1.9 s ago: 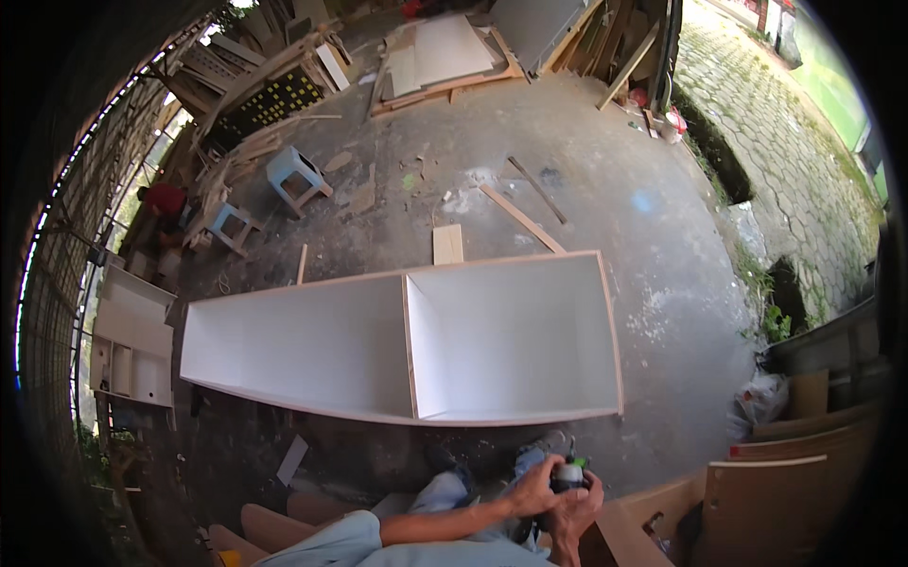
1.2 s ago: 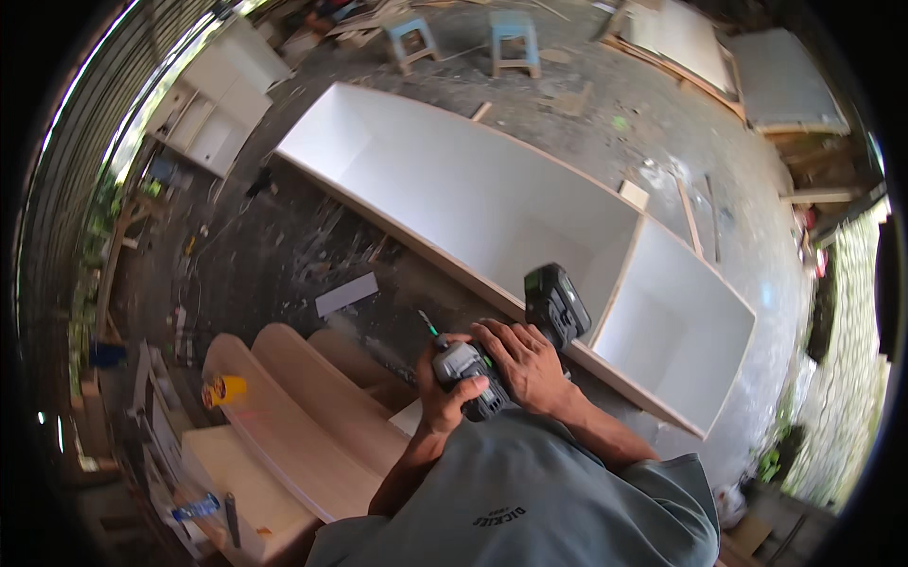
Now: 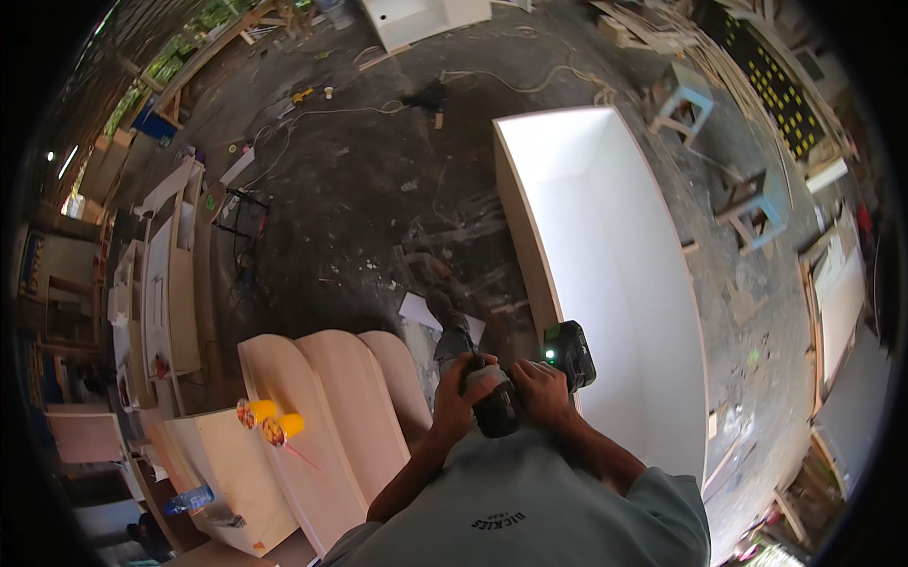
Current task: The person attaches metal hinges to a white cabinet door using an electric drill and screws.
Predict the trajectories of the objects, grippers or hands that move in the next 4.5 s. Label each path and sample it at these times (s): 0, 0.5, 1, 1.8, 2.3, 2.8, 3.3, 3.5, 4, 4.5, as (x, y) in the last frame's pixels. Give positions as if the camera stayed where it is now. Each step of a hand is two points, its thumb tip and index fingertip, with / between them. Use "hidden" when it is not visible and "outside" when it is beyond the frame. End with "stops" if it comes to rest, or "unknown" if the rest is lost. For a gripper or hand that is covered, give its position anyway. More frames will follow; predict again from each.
black cordless drill: (519, 383) (408, 199) (345, 77) (262, 50) (242, 53) (218, 61) (203, 63) (200, 66) (178, 81) (160, 99)
left hand: (490, 379)/(489, 363) (370, 181)/(382, 184) (327, 78)/(326, 82) (252, 55)/(255, 56) (233, 59)/(237, 59) (209, 70)/(212, 69) (196, 69)/(198, 69) (193, 73)/(196, 72) (171, 90)/(174, 88) (155, 105)/(157, 104)
right hand: (508, 391)/(510, 374) (408, 221)/(408, 194) (344, 91)/(342, 63) (264, 57)/(260, 50) (242, 58)/(238, 53) (221, 64)/(213, 65) (203, 67)/(201, 65) (199, 70)/(197, 68) (178, 82)/(175, 84) (161, 101)/(157, 102)

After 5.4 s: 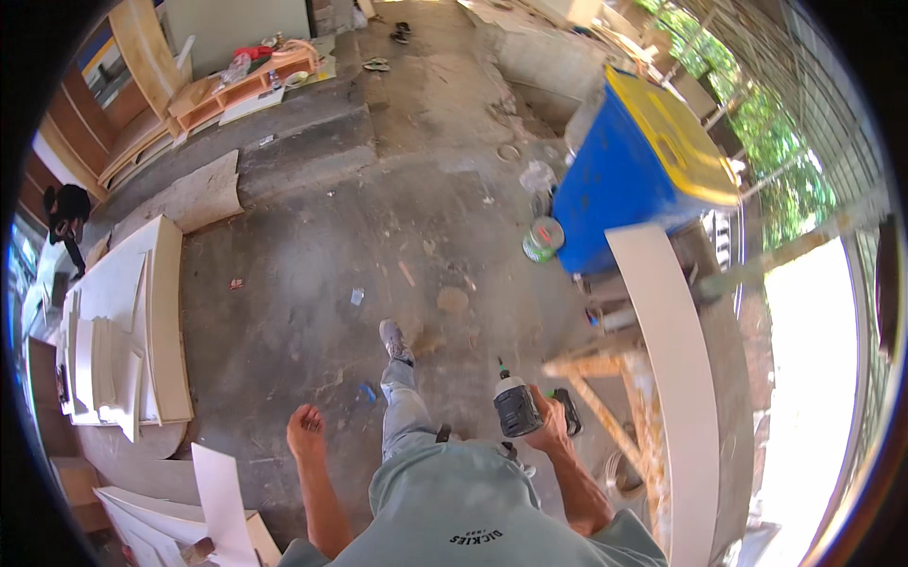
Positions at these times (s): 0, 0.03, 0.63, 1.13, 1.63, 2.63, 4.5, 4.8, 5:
black cordless drill: (528, 408) (525, 387) (514, 291) (482, 91) (482, 58) (480, 9) outside outside outside
left hand: (303, 406)/(307, 405) (298, 398)/(302, 397) (359, 114)/(362, 118) (346, 178)/(349, 180) (376, 68)/(376, 70) (394, 31)/(391, 32) outside outside outside
right hand: (515, 418)/(523, 388) (513, 400)/(521, 373) (501, 323)/(509, 325) (486, 116)/(492, 117) (480, 78)/(487, 83) (478, 23)/(484, 25) outside outside outside

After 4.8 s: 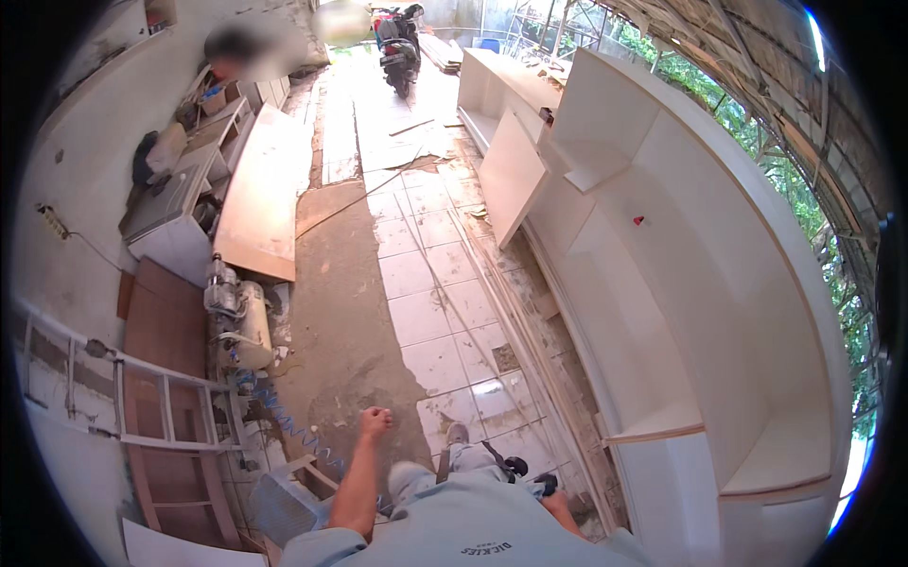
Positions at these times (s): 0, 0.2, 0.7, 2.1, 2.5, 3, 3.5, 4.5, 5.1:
black cordless drill: (545, 486) (563, 405) (520, 226) (578, 91) stops
left hand: (401, 406)/(401, 408) (377, 400)/(377, 403) (352, 301)/(352, 303) (399, 130)/(398, 134) (429, 86)/(428, 89) (441, 109)/(439, 114) (445, 105)/(442, 110) (442, 113)/(439, 118) (461, 116)/(459, 121)
right hand: (548, 500)/(556, 499) (552, 421)/(559, 421) (516, 251)/(526, 248) (587, 108)/(592, 108) (584, 112)/(591, 114) (558, 116)/(573, 117) (536, 137)/(545, 136) (526, 152)/(543, 151) (504, 160)/(510, 159)

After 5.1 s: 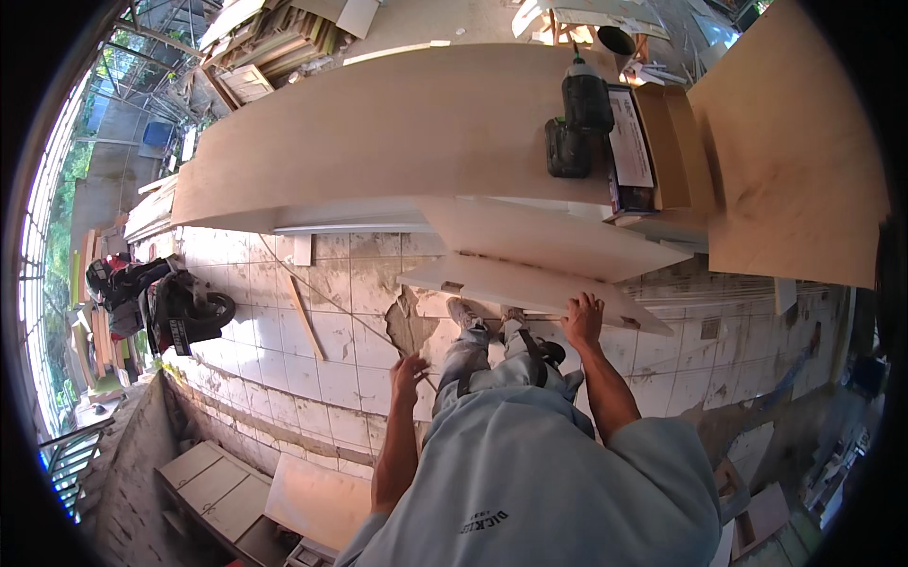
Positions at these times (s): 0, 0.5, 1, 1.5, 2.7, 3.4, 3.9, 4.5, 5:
white door panel with corner notches: (528, 289) (526, 312) (514, 321) (395, 379) (262, 249) (323, 146) (339, 144) (350, 155) (358, 156)
left hand: (412, 355)/(418, 357) (486, 332)/(492, 331) (474, 355)/(471, 348) (369, 459)/(359, 448) (261, 389)/(264, 381) (266, 257)/(269, 251) (269, 247)/(276, 245) (276, 254)/(285, 247) (292, 252)/(300, 244)
right hand: (566, 315)/(570, 304) (573, 366)/(584, 359) (661, 344)/(667, 349) (538, 328)/(544, 330) (421, 153)/(448, 173) (461, 134)/(500, 153) (458, 140)/(487, 165) (475, 175)/(488, 181) (616, 171)/(641, 163)

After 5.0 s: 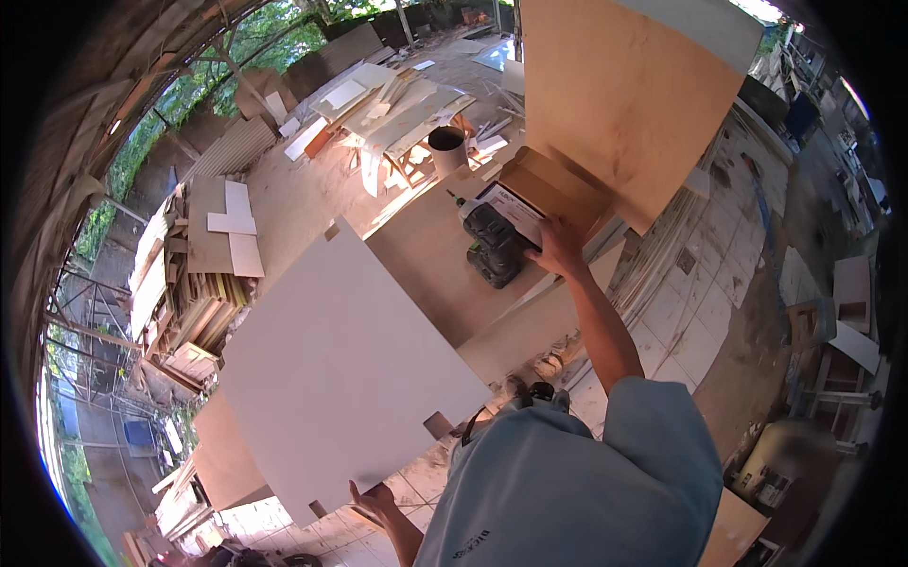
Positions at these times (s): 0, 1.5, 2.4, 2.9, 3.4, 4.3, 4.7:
flat plastic packet with white label: (514, 211) (523, 203) (564, 193) (560, 201) stops
blue and clear hinge packet: hidden hidden (512, 214) (512, 214) (512, 214) (511, 212) (548, 205)
right hand: (532, 244)/(543, 223) (545, 256)/(529, 227) (586, 207)/(587, 195) (577, 215)/(575, 196) (531, 245)/(533, 218) (525, 237)/(529, 234) (556, 200)/(555, 196)

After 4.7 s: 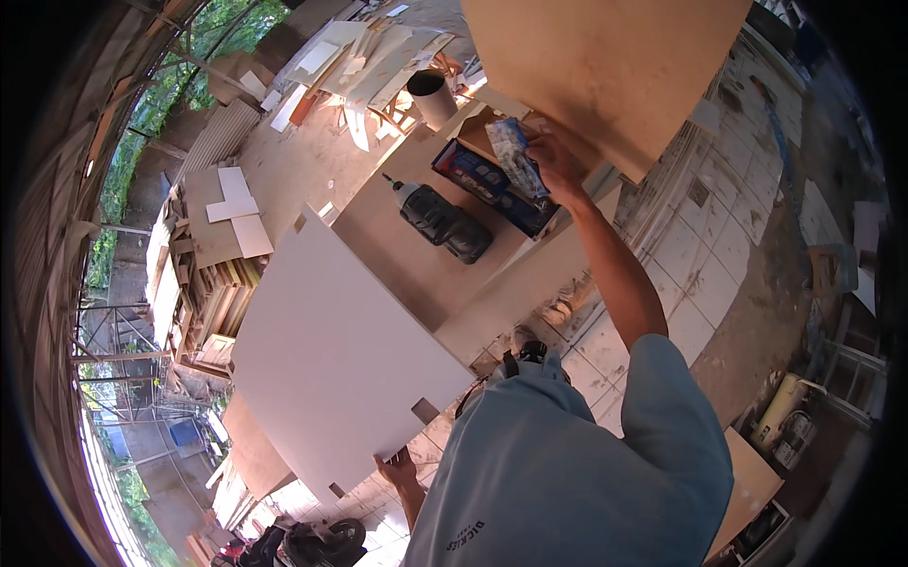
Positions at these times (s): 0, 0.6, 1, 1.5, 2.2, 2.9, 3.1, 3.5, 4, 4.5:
blue and clear hinge packet: (516, 157) (520, 144) (529, 161) (419, 338) (392, 382) (397, 377) (399, 380) (405, 376) (416, 341) (469, 310)
blue and clear hinge packet: hidden hidden hidden (467, 180) (467, 180) (467, 180) (467, 180) (467, 180) (472, 217) (494, 179)
left hand: (370, 455)/(379, 443) (372, 455)/(381, 442) (384, 457)/(382, 461) (437, 368)/(425, 342) (404, 397)/(387, 380) (405, 392)/(396, 376) (407, 394)/(397, 378) (413, 392)/(403, 377) (422, 355)/(418, 345) (475, 331)/(473, 316)
right hand: (525, 150)/(523, 146) (546, 135)/(534, 132) (563, 153)/(549, 147) (444, 323)/(441, 322) (498, 191)/(484, 177) (521, 214)/(510, 192) (520, 214)/(516, 199) (517, 204)/(520, 204) (509, 189)/(507, 182) (547, 158)/(532, 150)

